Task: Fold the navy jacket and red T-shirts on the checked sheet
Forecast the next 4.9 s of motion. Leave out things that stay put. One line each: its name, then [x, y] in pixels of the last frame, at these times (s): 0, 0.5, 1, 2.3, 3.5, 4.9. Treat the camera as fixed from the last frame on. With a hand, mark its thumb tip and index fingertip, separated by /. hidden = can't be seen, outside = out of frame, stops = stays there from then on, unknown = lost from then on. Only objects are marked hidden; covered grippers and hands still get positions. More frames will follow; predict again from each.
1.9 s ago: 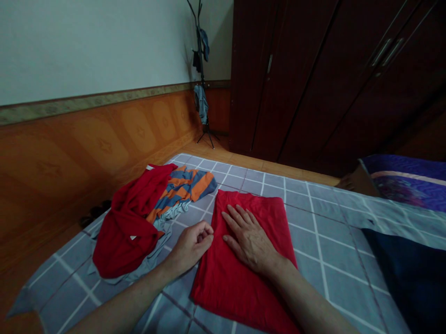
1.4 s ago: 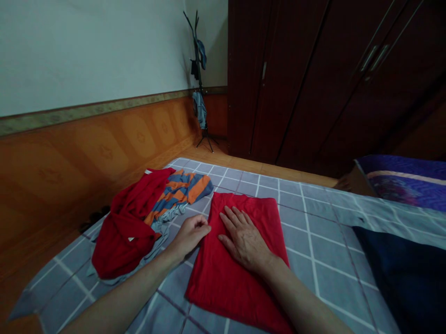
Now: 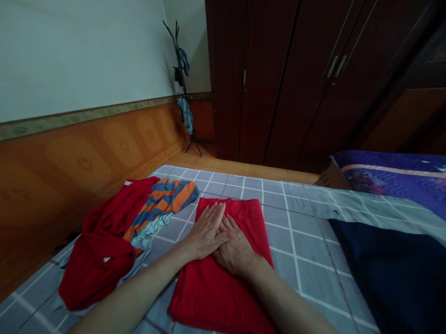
left hand: [232, 235]/[227, 206] [232, 244]/[225, 210] [232, 243]/[227, 213] [234, 250]/[226, 215] [234, 249]/[230, 215] [226, 235]/[231, 214]
right hand: [208, 245]/[201, 221] [233, 223]/[236, 204] [226, 229]/[228, 209] [242, 223]/[240, 227] [249, 211]/[246, 213] [221, 233]/[225, 210]

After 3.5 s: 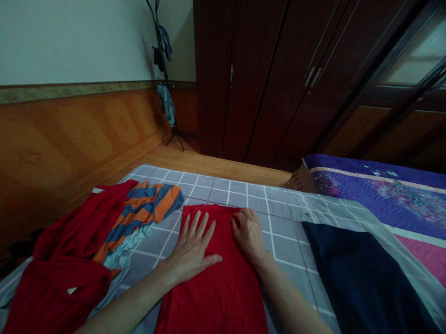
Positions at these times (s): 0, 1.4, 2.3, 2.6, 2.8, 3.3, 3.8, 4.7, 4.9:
left hand: [221, 259]/[216, 223] [212, 244]/[217, 221] outside/[256, 284] outside outside/[291, 327] outside outside/[260, 320] [218, 324]/[222, 274] outside/[243, 285]
right hand: [235, 218]/[232, 220] [208, 244]/[212, 218] [229, 225]/[231, 209] [228, 226]/[231, 209] [228, 226]/[231, 209] [228, 226]/[231, 209] [240, 265]/[234, 239] [245, 303]/[242, 266] [242, 326]/[240, 271]

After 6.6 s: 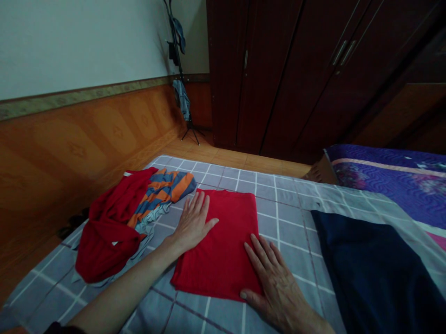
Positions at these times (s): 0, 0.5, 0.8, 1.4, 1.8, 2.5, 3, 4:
plain red folded T-shirt: [222, 241] [222, 241] [222, 241] [222, 241] [222, 245] [216, 252] [239, 267] [425, 323]
left hand: [217, 221]/[209, 199] [218, 295]/[224, 238] [240, 303]/[243, 244] [202, 215]/[194, 198] [201, 221]/[194, 219] [208, 205]/[204, 199] [217, 218]/[219, 210] [354, 251]/[339, 226]

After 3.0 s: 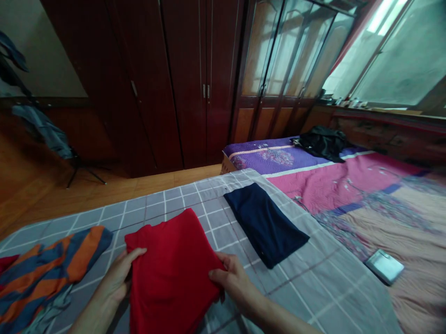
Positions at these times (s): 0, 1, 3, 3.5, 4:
plain red folded T-shirt: [173, 271] [269, 219] hidden [229, 201] [229, 201]
red T-shirt with printed graphic: [6, 263] [6, 263] [6, 263] outside outside
left hand: [150, 250]/[150, 241] [244, 205]/[235, 196] [204, 226]/[203, 207] outside outside
right hand: [209, 278]/[200, 270] [299, 225]/[295, 222] unknown

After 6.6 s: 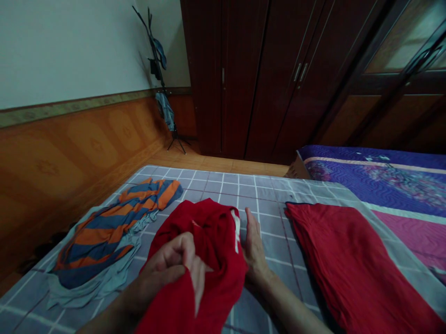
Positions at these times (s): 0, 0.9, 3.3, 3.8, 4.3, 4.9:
red T-shirt with printed graphic: [202, 260] [190, 248] [215, 99] [218, 224] [209, 244] [216, 236]
left hand: [188, 267]/[184, 270] [180, 278]/[190, 258] outside/[12, 14] [139, 256]/[141, 261] [161, 225]/[171, 217] [185, 184]/[183, 180]
right hand: [232, 236]/[240, 214] [228, 240]/[222, 230] unknown

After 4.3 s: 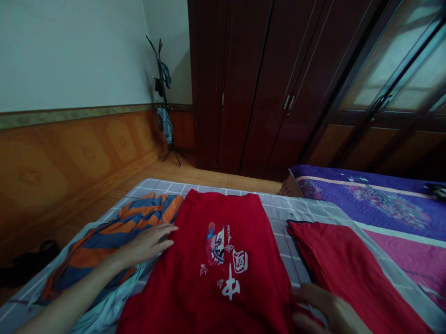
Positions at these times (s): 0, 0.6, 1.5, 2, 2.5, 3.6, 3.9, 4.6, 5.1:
red T-shirt with printed graphic: [217, 264] [220, 256] [222, 242] [226, 240] [226, 238] [226, 241] [226, 235] [223, 238] [213, 245]
left hand: [169, 244]/[177, 235] [189, 199]/[187, 196] [196, 194]/[194, 194] [198, 191]/[196, 187] [197, 189]/[196, 189] [191, 187]/[189, 186] [189, 179]/[187, 178] [192, 186]/[190, 188] [190, 186]/[188, 185]

